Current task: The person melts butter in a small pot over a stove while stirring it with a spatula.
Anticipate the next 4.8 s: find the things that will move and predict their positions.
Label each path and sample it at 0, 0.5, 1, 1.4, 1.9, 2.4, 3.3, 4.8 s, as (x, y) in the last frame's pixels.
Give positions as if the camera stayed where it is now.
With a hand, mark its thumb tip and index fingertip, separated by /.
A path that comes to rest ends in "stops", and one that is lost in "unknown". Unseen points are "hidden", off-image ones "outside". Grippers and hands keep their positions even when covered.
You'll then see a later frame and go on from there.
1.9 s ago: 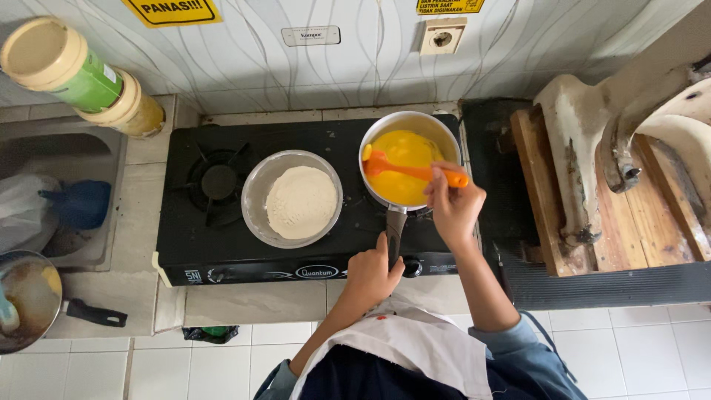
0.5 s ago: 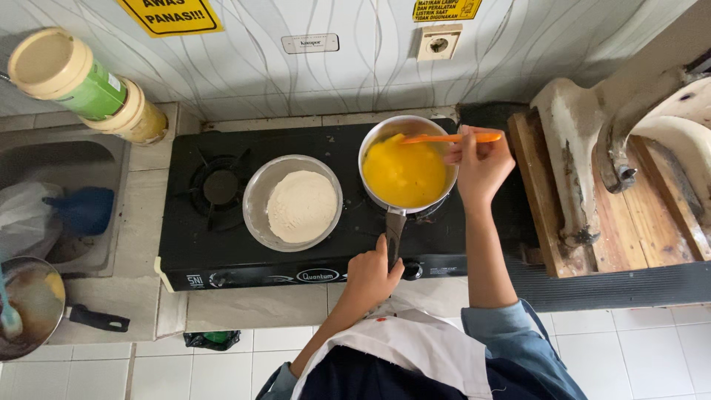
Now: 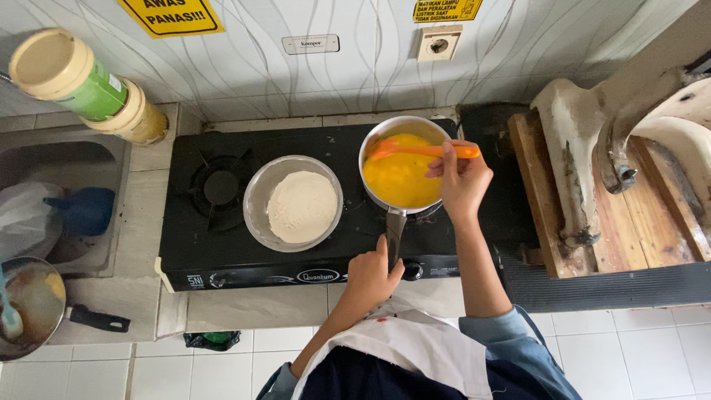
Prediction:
orange spatula: (424, 150) (427, 177) (414, 180) (407, 183) (396, 187) stops
right hand: (446, 143)/(443, 144) (453, 172)/(448, 172) (437, 180)/(435, 176) (422, 186)/(424, 179) (405, 195)/(409, 184) stops

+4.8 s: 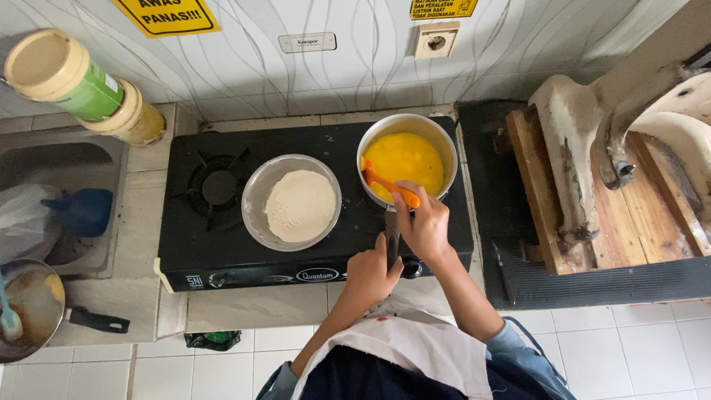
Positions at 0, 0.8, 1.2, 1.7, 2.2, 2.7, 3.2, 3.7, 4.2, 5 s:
orange spatula: (390, 186) (413, 174) (421, 163) (407, 170) (399, 180) (413, 198) (431, 212) (423, 214) (417, 216) (414, 217)
right hand: (395, 194)/(402, 183) (422, 181)/(427, 171) (425, 181)/(425, 168) (414, 190)/(410, 176) (412, 197)/(407, 188) (417, 208)/(426, 206) (442, 217)/(451, 234) (432, 225)/(438, 232) (422, 233)/(429, 236) (418, 235)/(426, 238)

